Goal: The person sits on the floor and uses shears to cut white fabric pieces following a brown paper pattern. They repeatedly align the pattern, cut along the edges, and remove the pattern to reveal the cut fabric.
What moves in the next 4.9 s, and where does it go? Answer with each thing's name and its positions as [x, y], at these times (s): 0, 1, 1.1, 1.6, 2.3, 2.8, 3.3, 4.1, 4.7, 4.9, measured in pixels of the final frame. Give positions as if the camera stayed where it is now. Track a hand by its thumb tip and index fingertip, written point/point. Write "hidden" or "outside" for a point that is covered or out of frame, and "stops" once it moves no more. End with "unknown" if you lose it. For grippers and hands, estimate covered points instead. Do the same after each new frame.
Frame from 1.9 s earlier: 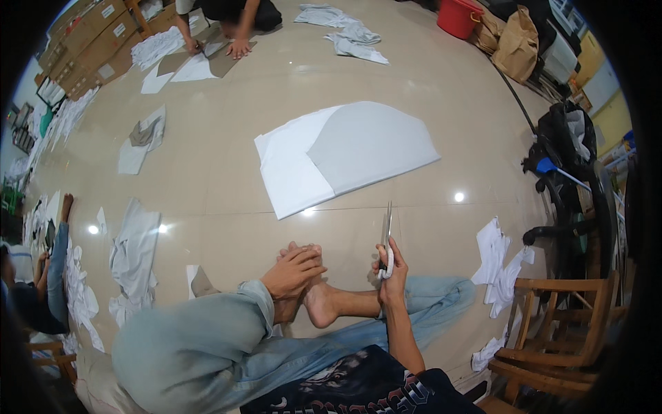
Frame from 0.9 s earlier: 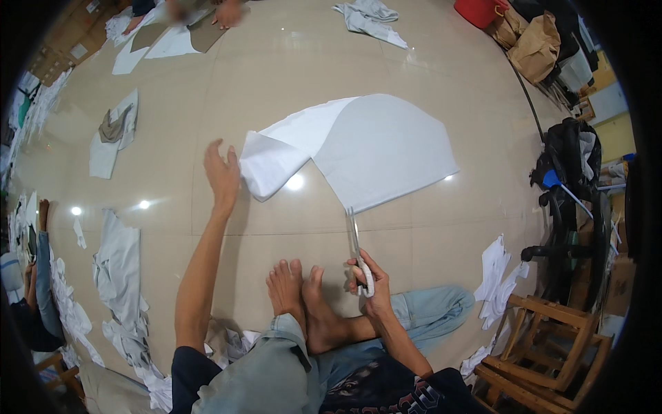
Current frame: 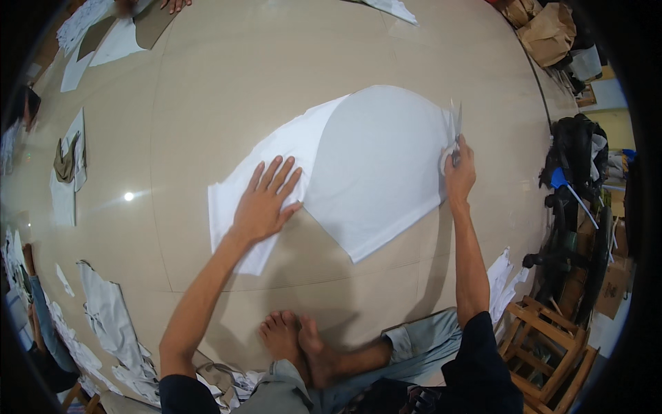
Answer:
white-handled shears: [456, 140] [359, 281] [356, 278] [347, 272] [349, 270] [348, 260] [348, 249] [343, 238] [335, 221] [332, 214]
layered brown and white fabric piece: [378, 166] [377, 150] stops
white fabric offcut: [261, 195] [304, 230] stops
left hand: [298, 205]/[298, 170] [307, 229]/[292, 198] stops
right hand: [448, 153]/[461, 135] [359, 295]/[360, 270] [357, 291]/[359, 266] [348, 287]/[350, 261] [348, 286]/[350, 261] [345, 277]/[348, 253] [347, 266]/[348, 241] [342, 255]/[343, 229] [334, 239]/[335, 214] [329, 232]/[331, 207]

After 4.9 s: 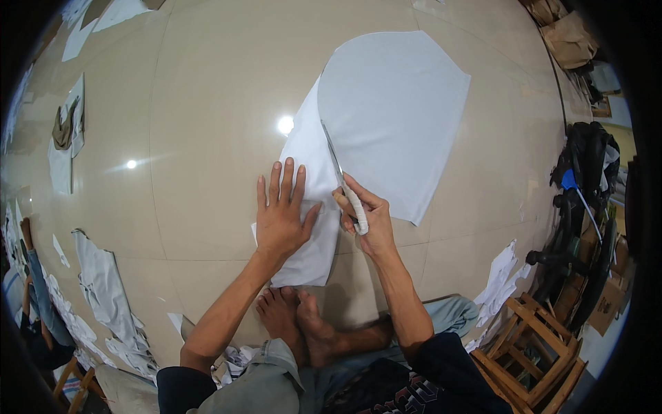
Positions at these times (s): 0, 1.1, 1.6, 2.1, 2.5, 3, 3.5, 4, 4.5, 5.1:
white-handled shears: [342, 182] [323, 153] [316, 137] [318, 116] [313, 118] [345, 266] [445, 277] [440, 254] [471, 259] [471, 259]
layered brown and white fabric piece: [392, 122] [392, 122] [392, 122] [392, 122] [392, 122] [392, 122] [392, 122] [399, 116] [365, 182] [360, 177]
white fabric offcut: [311, 202] [311, 202] [311, 202] [311, 202] [311, 202] [300, 196] [259, 150] [499, 279] stops
right hand: [338, 201]/[341, 176] [315, 165]/[324, 148] [305, 147]/[317, 133] [319, 128]/[319, 114] [310, 127]/[315, 113] [325, 255]/[326, 219] [446, 280]/[443, 260] [427, 257]/[440, 246] [436, 253]/[443, 243] [288, 194]/[289, 191]

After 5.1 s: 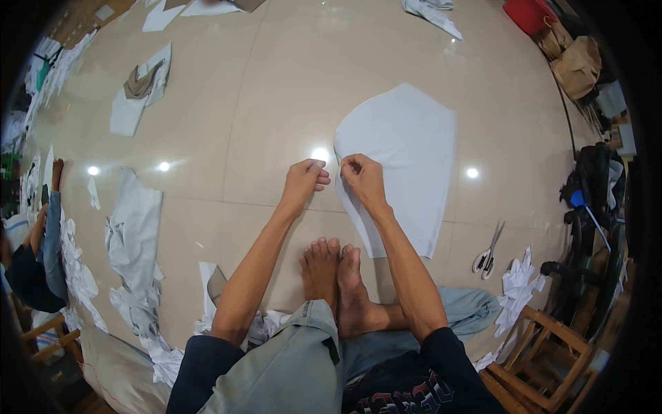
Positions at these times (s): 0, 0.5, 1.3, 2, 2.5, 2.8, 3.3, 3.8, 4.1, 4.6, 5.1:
layered brown and white fabric piece: [400, 166] [398, 169] [395, 172] [395, 173] [393, 172] [397, 173] [395, 181] [400, 183] [406, 191] [443, 97] [390, 133]
left hand: [323, 162]/[327, 168] [336, 158]/[339, 164] [332, 159]/[336, 160] [331, 158]/[336, 159] [342, 168]/[334, 170] [305, 165]/[299, 163] [303, 177]/[301, 163] [300, 178]/[299, 165] [284, 158]/[278, 141] [305, 16]/[275, 6] [297, 139]/[275, 119]
right hand: [345, 166]/[346, 166] [347, 164]/[346, 164] [342, 170]/[341, 168] [351, 187]/[348, 188] [384, 172]/[376, 170] [480, 224]/[470, 212] [450, 246]/[456, 244] [467, 248]/[473, 244] [498, 246]/[500, 237] [558, 177]/[559, 165] [471, 197]/[472, 190]

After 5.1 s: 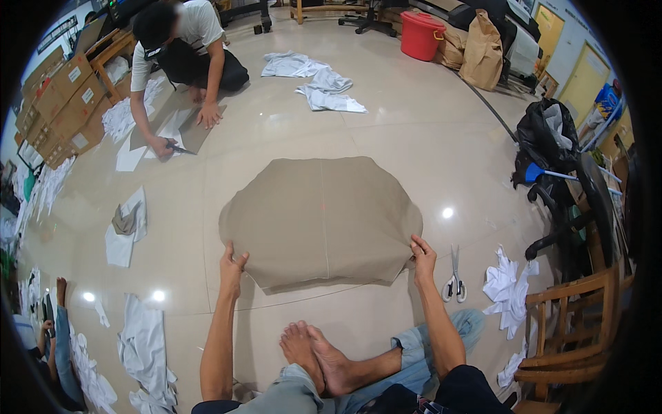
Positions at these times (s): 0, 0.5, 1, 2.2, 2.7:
layered brown and white fabric piece: [323, 224] [322, 234] [328, 256] stops
left hand: [249, 254]/[232, 242] [268, 291]/[262, 283] [250, 322]/[253, 309] [261, 228]/[259, 229] [262, 226]/[258, 230]
right hand: [412, 242]/[411, 236] [389, 277]/[391, 274] [418, 297]/[413, 287] [393, 222]/[395, 223] [392, 221]/[395, 224]

